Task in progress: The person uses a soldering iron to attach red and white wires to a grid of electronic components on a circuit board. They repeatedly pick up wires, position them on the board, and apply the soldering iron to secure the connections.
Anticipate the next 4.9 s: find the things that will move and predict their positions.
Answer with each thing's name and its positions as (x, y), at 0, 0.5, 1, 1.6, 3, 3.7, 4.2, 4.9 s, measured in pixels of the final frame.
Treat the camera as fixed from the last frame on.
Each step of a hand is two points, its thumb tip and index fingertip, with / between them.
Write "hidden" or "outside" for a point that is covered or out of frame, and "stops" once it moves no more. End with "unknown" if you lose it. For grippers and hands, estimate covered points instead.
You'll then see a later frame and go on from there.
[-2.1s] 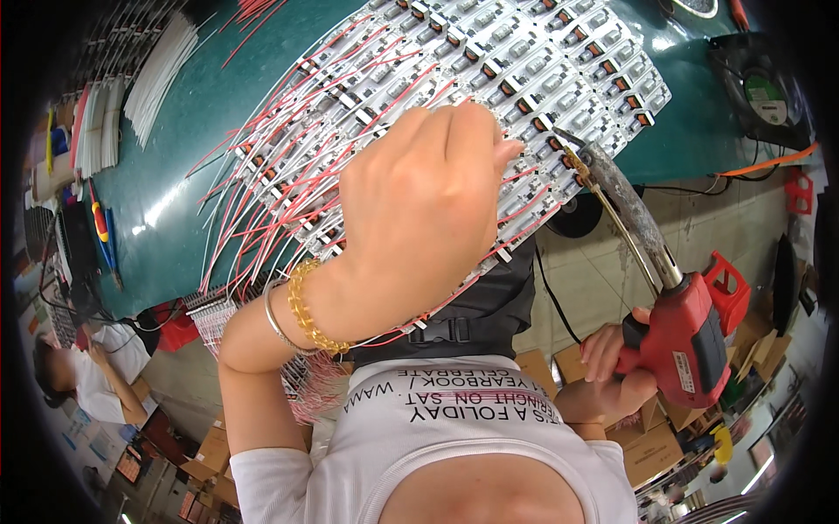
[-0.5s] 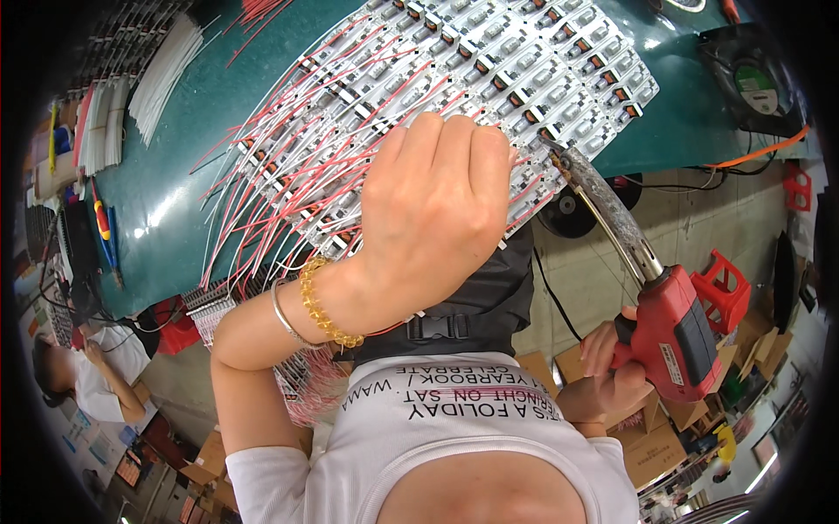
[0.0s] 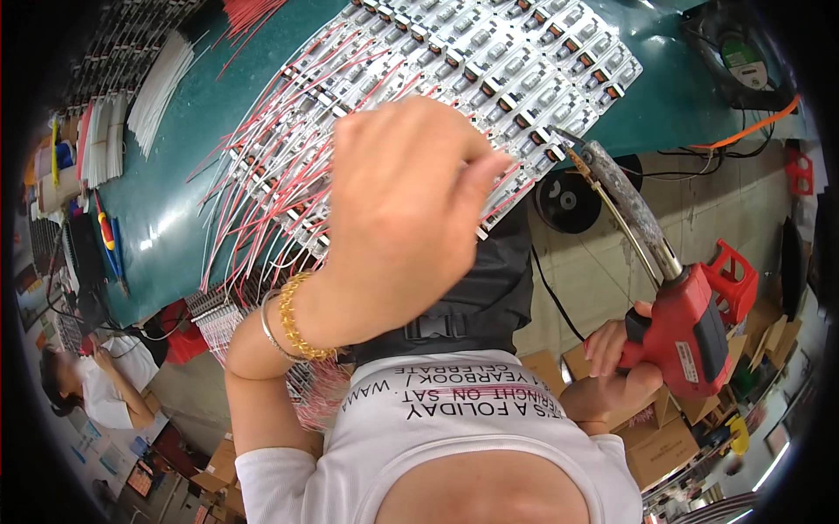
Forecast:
red soldering gun: (683, 312) (658, 319) (674, 318) (659, 327) (787, 183) (625, 14) (674, 28) (711, 67)
single white wire: hidden hidden hidden hidden outside outside outside (330, 27)
left hand: (485, 158)/(475, 158) (488, 159)/(486, 164) (484, 161)/(487, 162) (500, 179)/(498, 182) outside outside outside (174, 79)/(171, 76)
right hand: (652, 385)/(640, 286) (624, 390)/(622, 311) (648, 397)/(634, 299) (633, 399)/(628, 313) (733, 252)/(699, 156) (647, 60)/(622, 67) (689, 86)/(640, 58) (707, 125)/(664, 80)

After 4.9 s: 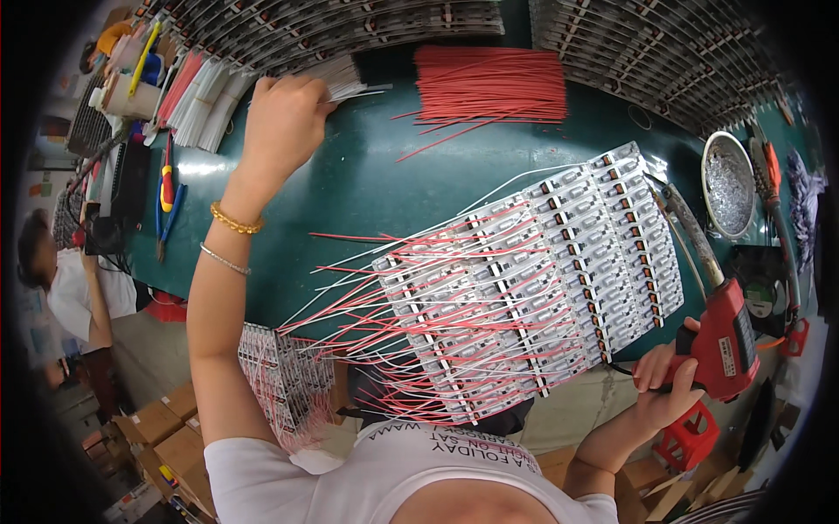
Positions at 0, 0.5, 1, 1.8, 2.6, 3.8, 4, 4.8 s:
red soldering gun: (724, 321) (733, 336) (728, 339) (706, 296) (695, 301) (697, 315) (698, 310) hidden
small bunch of white wires: (338, 92) (487, 96) (344, 81) (471, 158) (468, 155) (474, 160) stops
left hand: (322, 104)/(320, 97) (459, 100)/(458, 100) (421, 147)/(410, 146) (581, 178)/(568, 172) (578, 175)/(563, 170) (584, 190)/(573, 181) (586, 187)/(575, 181) (586, 190)/(579, 186)
right hand: (699, 363)/(691, 313) (700, 377)/(695, 321) (700, 383)/(691, 323) (696, 350)/(677, 304) (681, 355)/(666, 310) (683, 374)/(670, 321) (685, 368)/(666, 323) unknown

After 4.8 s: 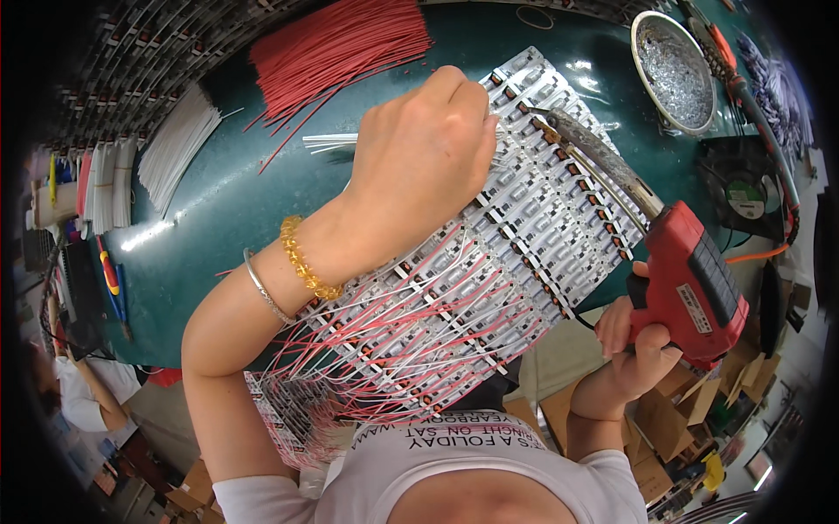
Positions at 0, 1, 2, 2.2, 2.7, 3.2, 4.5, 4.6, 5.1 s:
red soldering gun: hidden (675, 267) (669, 274) (681, 283) (685, 294) (666, 293) (655, 288) (659, 296) (764, 264)
small bunch of white wires: (341, 140) (356, 153) (369, 160) (368, 161) (372, 170) (382, 178) stops
left hand: (483, 122)/(471, 121) (493, 136)/(485, 136) (507, 150)/(500, 150) (510, 150)/(501, 150) (514, 160)/(509, 157) (518, 169)/(511, 169) stops

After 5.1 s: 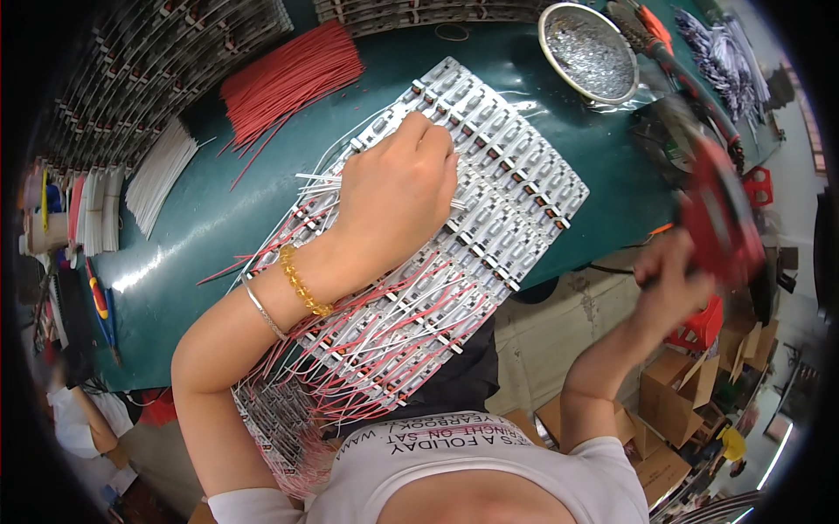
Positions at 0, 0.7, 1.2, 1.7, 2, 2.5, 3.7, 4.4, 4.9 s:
red soldering gun: (714, 203) (647, 273) (621, 272) (631, 277) (629, 277) (637, 284) (632, 287) (640, 304) (639, 305)
small bunch of white wires: (328, 185) (328, 193) (337, 194) (339, 196) (336, 194) (324, 191) (340, 201) (346, 201) (350, 213)
left hand: (448, 161)/(440, 161) (455, 163)/(445, 162) (461, 167)/(452, 168) (464, 167)/(453, 168) (464, 164)/(450, 166) (455, 176)/(440, 174) (468, 181)/(459, 178) (475, 198)/(465, 193) (471, 191)/(462, 190)
right hand: (687, 241)/(690, 213) (629, 333)/(613, 268) (613, 332)/(585, 291) (613, 340)/(591, 283) (613, 342)/(590, 277) (620, 349)/(594, 282) (613, 350)/(597, 287) (625, 363)/(605, 291) (621, 366)/(601, 301)

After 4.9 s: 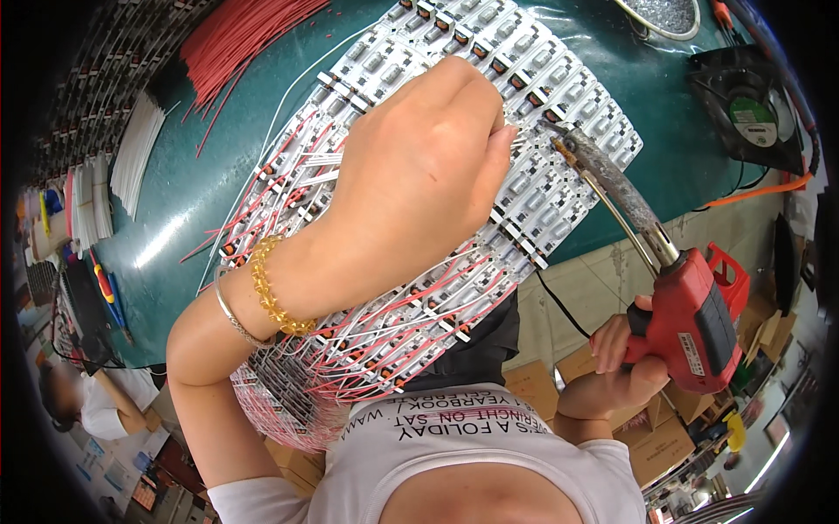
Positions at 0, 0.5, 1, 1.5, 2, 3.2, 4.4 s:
red soldering gun: (688, 300) (690, 307) (685, 298) (694, 313) (673, 309) (675, 321) (701, 328)
small bunch of white wires: (328, 166) (333, 167) (330, 164) (316, 179) (336, 190) (358, 187) hidden
left hand: (490, 132)/(478, 131) (494, 132)/(483, 134) (497, 133)/(489, 128) (489, 158)/(486, 156) (503, 162)/(491, 162) (525, 172)/(521, 170) (137, 147)/(135, 141)
right hand: (657, 377)/(644, 282) (653, 377)/(644, 289) (652, 374)/(640, 279) (665, 384)/(650, 290) (645, 383)/(633, 304) (647, 380)/(635, 320) (668, 386)/(656, 302)

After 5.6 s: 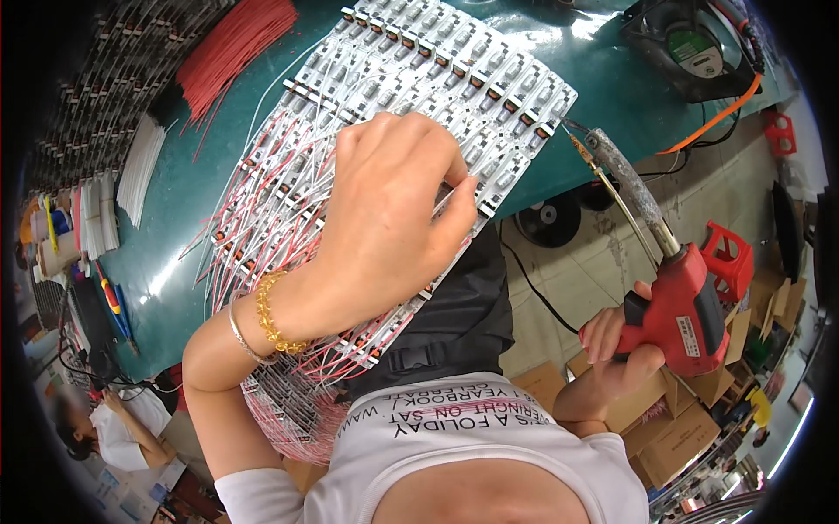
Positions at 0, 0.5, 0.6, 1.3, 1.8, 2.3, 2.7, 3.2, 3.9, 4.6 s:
red soldering gun: (683, 291) (656, 280) (651, 279) (674, 292) (656, 297) (664, 298) (669, 298) (681, 288) hidden (736, 250)
small bunch of red wires: hidden hidden hidden hidden hidden hidden hidden hidden (215, 45) (86, 120)
left hand: (449, 181)/(444, 180) (447, 181)/(447, 185) (447, 180)/(446, 184) (455, 180)/(448, 187) (462, 190)/(459, 193) (465, 189)/(462, 192) (469, 186)/(466, 189) (486, 196)/(472, 186) (238, 70)/(237, 56) (173, 55)/(170, 60)
right hand: (662, 364)/(638, 269) (638, 355)/(611, 281) (635, 353)/(611, 282) (652, 364)/(625, 277) (634, 364)/(613, 300) (639, 365)/(622, 285) (638, 366)/(624, 287) (648, 353)/(640, 265) unknown

